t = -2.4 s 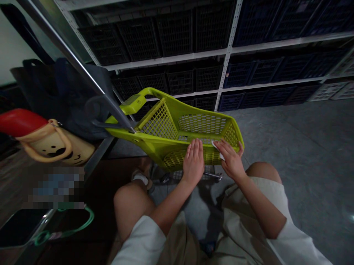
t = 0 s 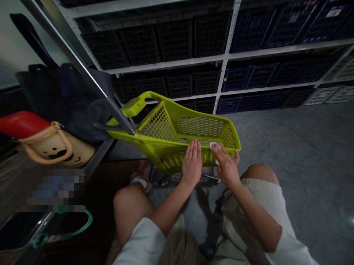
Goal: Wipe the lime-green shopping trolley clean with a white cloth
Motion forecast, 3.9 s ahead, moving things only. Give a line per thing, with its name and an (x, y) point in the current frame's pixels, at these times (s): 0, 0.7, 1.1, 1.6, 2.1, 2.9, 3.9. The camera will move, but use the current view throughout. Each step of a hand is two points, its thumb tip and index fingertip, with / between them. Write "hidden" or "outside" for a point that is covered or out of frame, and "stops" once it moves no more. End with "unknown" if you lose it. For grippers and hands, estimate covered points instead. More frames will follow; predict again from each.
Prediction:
white cloth: (214, 149) (208, 147) (226, 149) (231, 150) (204, 148) (210, 148) (237, 149)
right hand: (221, 165)/(212, 146) (214, 164)/(204, 145) (227, 162)/(223, 145) (237, 164)/(229, 146) (209, 161)/(200, 144) (216, 163)/(207, 146) (239, 162)/(234, 145)

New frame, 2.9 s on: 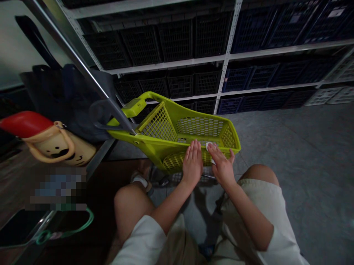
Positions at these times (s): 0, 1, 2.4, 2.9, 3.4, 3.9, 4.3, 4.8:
white cloth: (210, 148) (237, 149) (234, 151) (206, 147) (210, 147) (238, 151) (204, 146) (223, 148)
right hand: (216, 163)/(207, 146) (238, 162)/(234, 146) (237, 163)/(230, 147) (213, 162)/(204, 146) (215, 160)/(209, 145) (239, 163)/(234, 147) (210, 162)/(201, 146) (223, 162)/(218, 145)

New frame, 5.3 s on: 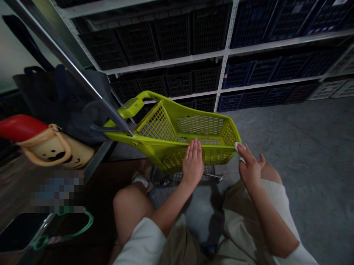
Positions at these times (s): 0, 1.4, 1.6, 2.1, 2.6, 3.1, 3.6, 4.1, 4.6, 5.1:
white cloth: (238, 149) (238, 147) (228, 148) (237, 147) (205, 152) (221, 151) (235, 149) (207, 154) (221, 151) (230, 148)
right hand: (240, 161)/(234, 145) (240, 160)/(234, 146) (228, 158)/(223, 145) (240, 161)/(234, 146) (209, 159)/(200, 143) (222, 158)/(216, 143) (239, 160)/(232, 145) (211, 158)/(201, 144) (223, 155)/(217, 144) (236, 162)/(226, 146)

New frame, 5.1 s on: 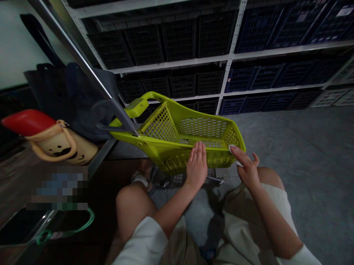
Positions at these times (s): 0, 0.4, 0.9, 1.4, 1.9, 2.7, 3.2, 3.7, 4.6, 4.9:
lime-green shopping trolley: (181, 135) (181, 135) (182, 136) (182, 136) (182, 135) (181, 135) (182, 136) (182, 136) (193, 134) (197, 130)
white cloth: (233, 151) (205, 151) (240, 154) (222, 155) (212, 153) (207, 155) (227, 155) (243, 151) (255, 156) (244, 160)
right hand: (239, 165)/(229, 149) (210, 153)/(203, 146) (241, 159)/(234, 147) (227, 162)/(217, 147) (216, 157)/(209, 146) (211, 159)/(203, 147) (230, 162)/(224, 147) (248, 164)/(239, 150) (261, 170)/(254, 155) (250, 175)/(242, 158)

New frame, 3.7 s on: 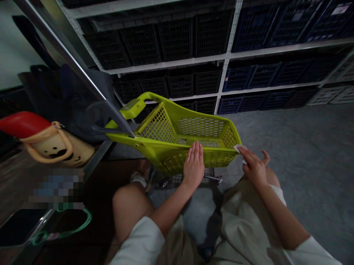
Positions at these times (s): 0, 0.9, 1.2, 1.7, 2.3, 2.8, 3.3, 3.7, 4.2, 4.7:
lime-green shopping trolley: (178, 135) (189, 134) (192, 130) (191, 131) (190, 132) (191, 130) stops
white cloth: (238, 150) (250, 155) (239, 159) (196, 167) (197, 165) (201, 163) (227, 148) (217, 156) (209, 156) (209, 158)
left hand: (200, 160)/(200, 145) (204, 159)/(208, 142) (195, 153)/(198, 137) (184, 173)/(190, 157) (190, 180)/(192, 163) (195, 177)/(197, 159) stops
right hand: (243, 163)/(234, 148) (256, 168)/(248, 153) (245, 173)/(237, 157) (210, 181)/(196, 168) (205, 182)/(193, 163) (208, 176)/(199, 158) (233, 158)/(225, 145) (216, 154)/(218, 149) (214, 164)/(208, 157) (208, 170)/(198, 158)

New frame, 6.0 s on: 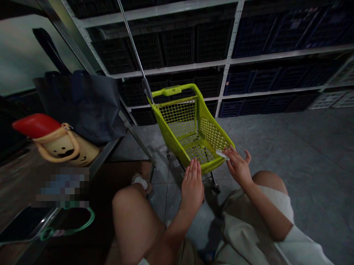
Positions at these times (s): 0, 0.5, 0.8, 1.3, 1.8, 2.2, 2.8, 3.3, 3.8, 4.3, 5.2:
white cloth: (223, 154) (216, 159) (223, 156) (230, 151) (222, 155) (205, 160) (206, 160) (217, 156) (229, 149) (221, 155) (212, 160)
right hand: (226, 160)/(220, 152) (223, 166)/(214, 159) (219, 167)/(213, 156) (233, 159)/(228, 150) (230, 162)/(223, 154) (205, 175)/(199, 165) (209, 175)/(201, 164) (217, 168)/(212, 158) (232, 158)/(227, 150) (229, 162)/(223, 153) (211, 172)/(203, 162)

